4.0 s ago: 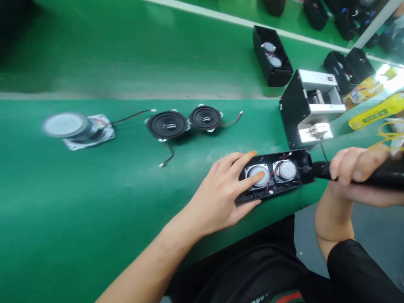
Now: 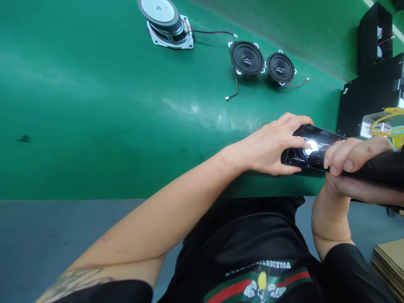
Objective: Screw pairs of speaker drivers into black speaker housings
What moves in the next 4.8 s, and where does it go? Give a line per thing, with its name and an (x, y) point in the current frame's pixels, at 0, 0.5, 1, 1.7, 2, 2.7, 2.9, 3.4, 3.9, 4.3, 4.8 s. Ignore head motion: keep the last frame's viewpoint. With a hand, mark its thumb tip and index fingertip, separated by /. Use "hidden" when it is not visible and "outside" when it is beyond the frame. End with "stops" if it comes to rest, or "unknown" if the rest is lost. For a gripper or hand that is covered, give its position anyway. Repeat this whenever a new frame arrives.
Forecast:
black electric screwdriver: hidden (397, 181) outside hidden hidden hidden (370, 157) stops
black speaker housing: (316, 149) (314, 152) (307, 153) outside outside outside stops
black speaker housing: hidden hidden outside outside outside outside outside (214, 87) (276, 162) stops
speaker driver with wire: (247, 59) (247, 59) (247, 59) (247, 59) (247, 59) (247, 59) (247, 59) (247, 59) (247, 59) (279, 90) (253, 73)
speaker driver with wire: (280, 68) (280, 68) (280, 68) (280, 68) (280, 68) (280, 68) (280, 68) (269, 81) (294, 90) (294, 94) (326, 100)
left hand: (298, 168)/(309, 153) (299, 170)/(310, 155) (288, 171)/(306, 150) (291, 17)/(269, 5) outside outside outside (142, 130)/(187, 146) (257, 177)/(264, 171) (288, 97)/(284, 81) (265, 75)/(257, 60)

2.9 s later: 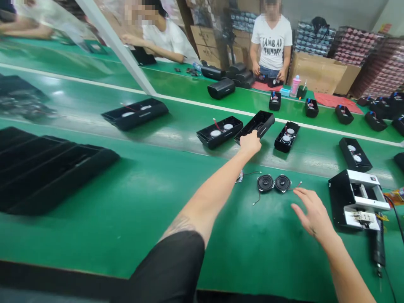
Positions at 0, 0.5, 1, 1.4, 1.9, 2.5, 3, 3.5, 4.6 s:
black speaker housing: (256, 126) (253, 218) (286, 252) stops
speaker driver with wire: (265, 183) (265, 183) (265, 183) (287, 189) (271, 186) (262, 199) (275, 239) (277, 248) (276, 247)
speaker driver with wire: (283, 183) (282, 183) (297, 187) (298, 189) (315, 196) (309, 204) (313, 242) (304, 247) (300, 248)
left hand: (265, 142)/(258, 137) (228, 238)/(239, 244) (274, 268)/(279, 262) (295, 191)/(291, 181) (277, 186)/(273, 177) (263, 203)/(265, 194) (265, 245)/(277, 237) (268, 256)/(279, 255) (265, 252)/(276, 250)
right hand: (292, 202)/(291, 191) (279, 186)/(281, 177) (291, 192)/(294, 182) (293, 194)/(297, 184) (309, 198)/(309, 186) (310, 211)/(307, 197) (321, 261)/(316, 239) (306, 261)/(303, 246) (299, 261)/(300, 244)

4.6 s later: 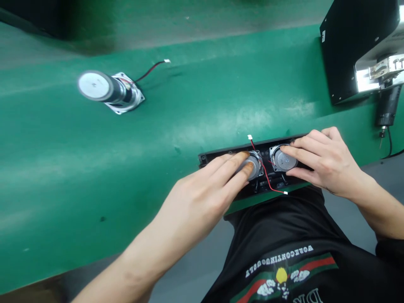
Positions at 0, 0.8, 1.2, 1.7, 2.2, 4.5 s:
black electric screwdriver: (388, 105) (388, 105) (382, 111) outside outside (377, 50)
black speaker housing: (260, 168) (260, 168) (261, 165) (266, 154) (274, 142) (274, 145)
speaker driver with wire: (251, 166) (250, 166) (248, 161) (257, 154) (268, 141) (270, 139)
speaker driver with wire: (283, 158) (284, 157) (281, 157) (289, 149) (299, 139) (300, 140)
left hand: (236, 179)/(252, 169) (268, 198)/(274, 169) (263, 179)/(279, 159) (269, 168)/(286, 151) (282, 157)/(297, 139) (287, 158)/(300, 137)
right hand: (286, 166)/(283, 150) (301, 171)/(296, 149) (375, 103)/(387, 90) outside outside (384, 37)/(366, 67)

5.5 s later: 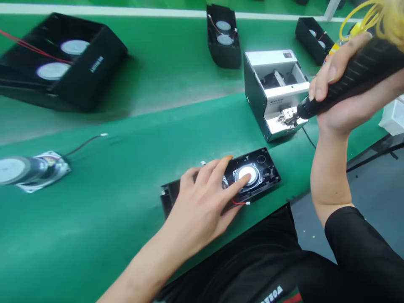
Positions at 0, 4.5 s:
black speaker housing: (222, 183) (238, 183)
left hand: (234, 195)/(249, 175) (225, 203)/(246, 180)

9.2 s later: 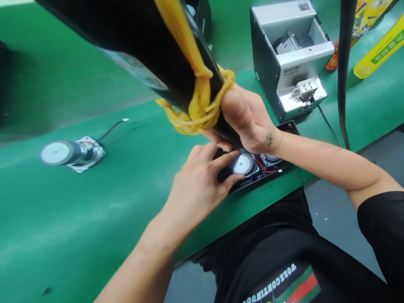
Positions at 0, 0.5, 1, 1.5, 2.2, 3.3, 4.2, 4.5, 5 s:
black electric screwdriver: (158, 55) outside outside outside outside hidden hidden (99, 81) (158, 98)
left hand: (239, 169)/(240, 156) (232, 180)/(235, 158) (232, 183)/(236, 165) (232, 181)/(235, 166) (232, 182)/(235, 168) (244, 185)/(246, 165) (246, 185)/(246, 164) (244, 186)/(245, 165) (242, 185)/(243, 166)

